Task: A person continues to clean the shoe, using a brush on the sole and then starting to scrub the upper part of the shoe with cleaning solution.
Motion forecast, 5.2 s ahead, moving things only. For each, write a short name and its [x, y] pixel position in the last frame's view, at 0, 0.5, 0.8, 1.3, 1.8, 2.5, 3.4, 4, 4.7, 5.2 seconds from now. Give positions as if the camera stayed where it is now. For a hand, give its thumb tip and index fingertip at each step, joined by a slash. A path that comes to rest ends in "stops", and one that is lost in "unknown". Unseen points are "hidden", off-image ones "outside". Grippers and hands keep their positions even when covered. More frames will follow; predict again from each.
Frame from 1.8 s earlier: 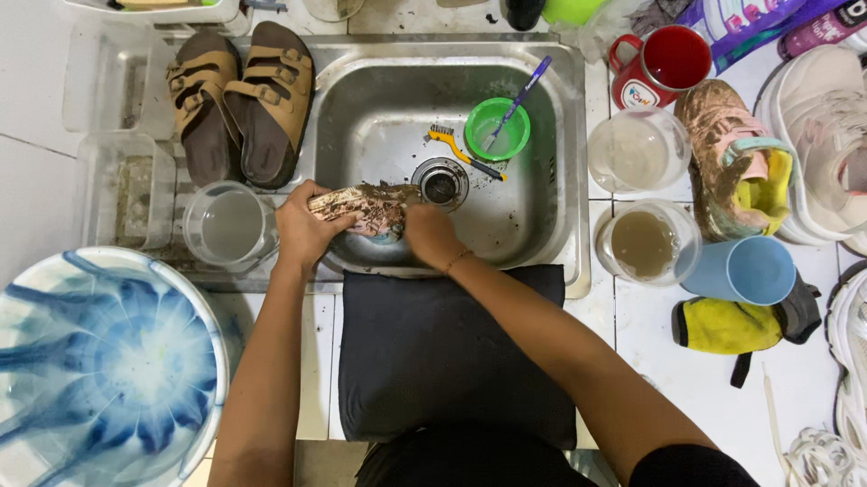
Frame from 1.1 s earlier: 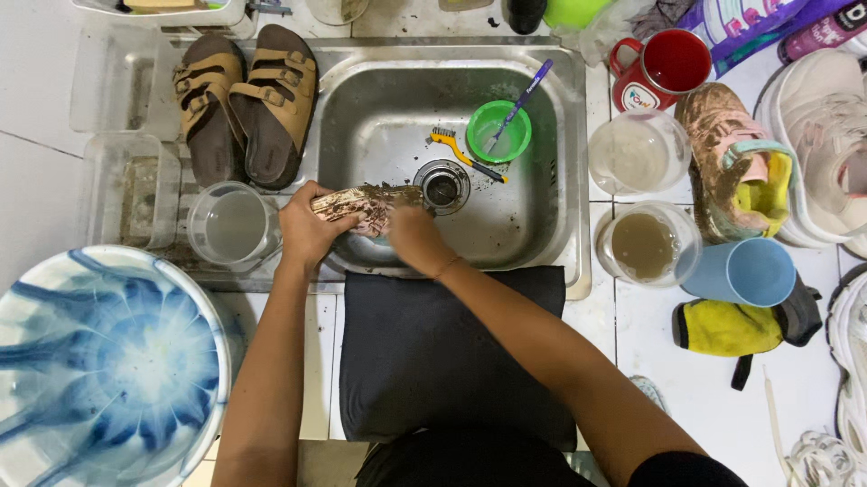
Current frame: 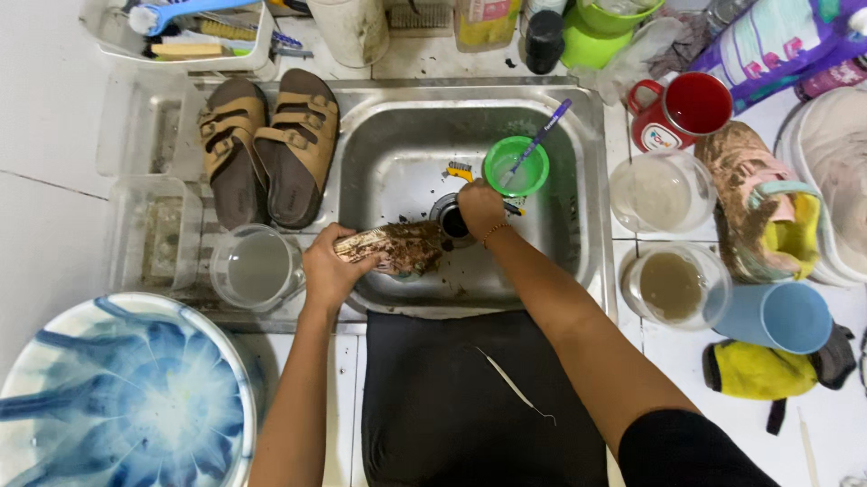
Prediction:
muddy pink child's sneaker: [393, 249] [391, 246] [391, 246] [392, 246] [393, 246] [446, 247] [413, 268] [392, 267] stops
yellow and black brush: [474, 184] [471, 186] [628, 260] [678, 289] [677, 292] [687, 297] [686, 300] [441, 251] [429, 247] [419, 244]
left hand: [378, 258]/[353, 232] [379, 258]/[350, 233] [379, 259]/[351, 233] [379, 258]/[350, 235] [379, 257]/[351, 234] [440, 248]/[415, 230] [406, 276]/[382, 253] [390, 275]/[368, 248] stops
right hand: [471, 197]/[473, 199] [468, 202]/[470, 201] [641, 287]/[639, 260] [684, 292]/[678, 295] [678, 301]/[674, 299] [686, 307]/[685, 309] [693, 313]/[695, 320] [439, 248]/[431, 256] [438, 256]/[433, 253] [413, 223]/[440, 258]

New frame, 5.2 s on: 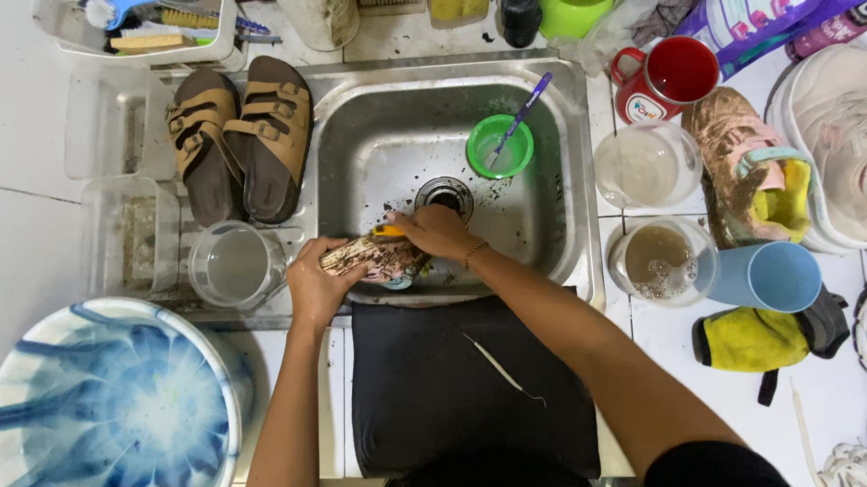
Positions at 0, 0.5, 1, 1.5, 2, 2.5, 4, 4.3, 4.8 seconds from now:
muddy pink child's sneaker: [375, 260] [377, 257] [380, 252] [381, 252] [380, 256] [377, 253] [382, 259] [397, 269] [385, 276]
yellow and black brush: [401, 230] [421, 222] [467, 210] [422, 208] [432, 223] [415, 221] [535, 285] [556, 345] [541, 362]
blue plastic cup: [767, 276] [767, 276] [767, 276] [767, 276] [767, 276] [767, 276] [767, 276] [767, 276] [844, 274]
left hand: [368, 266]/[344, 240] [365, 267]/[342, 239] [366, 267]/[342, 240] [367, 265]/[344, 239] [367, 263]/[344, 239] [368, 260]/[344, 236] [380, 253]/[350, 231] [392, 259]/[360, 234] [388, 260]/[360, 235]
right hand: [394, 208]/[425, 243] [415, 210]/[440, 232] [442, 207]/[470, 226] [423, 198]/[449, 214] [422, 205]/[448, 225] [412, 206]/[434, 227] [528, 291]/[529, 280] [561, 341]/[590, 329] [755, 267]/outside

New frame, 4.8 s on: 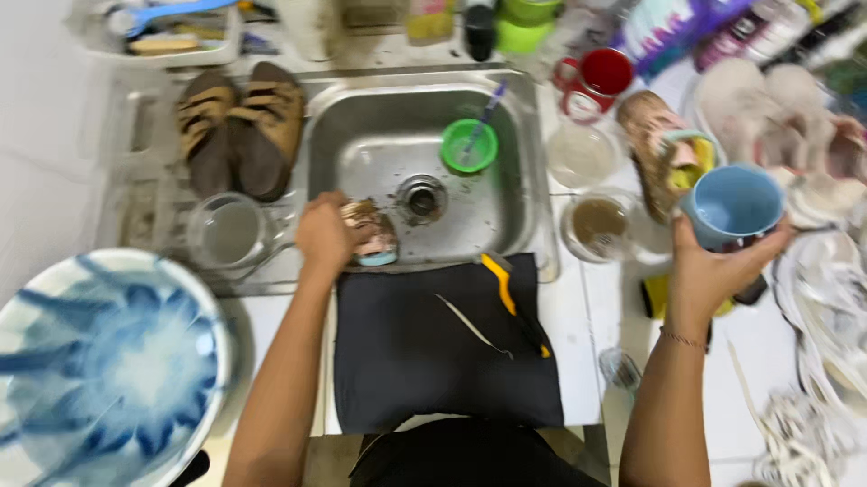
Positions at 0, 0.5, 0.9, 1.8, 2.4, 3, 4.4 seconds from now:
muddy pink child's sneaker: [368, 231] [360, 238] [350, 228] [366, 222] [369, 204] [362, 192] [374, 182]
blue plastic cup: [732, 210] [131, 303] [73, 272] [408, 151] [383, 135] [353, 111] [628, 303]
left hand: [371, 231]/[347, 208] [378, 235]/[349, 217] [361, 205]/[350, 192] [371, 186]/[365, 189] [334, 118]/[337, 114] [352, 134]/[355, 123] [348, 140]/[356, 141]
right hand: [670, 215]/[775, 215] [140, 354]/[108, 369] [126, 316]/[42, 231] [403, 187]/[407, 120] [386, 171]/[365, 105] [373, 148]/[334, 85] [603, 322]/[680, 296]

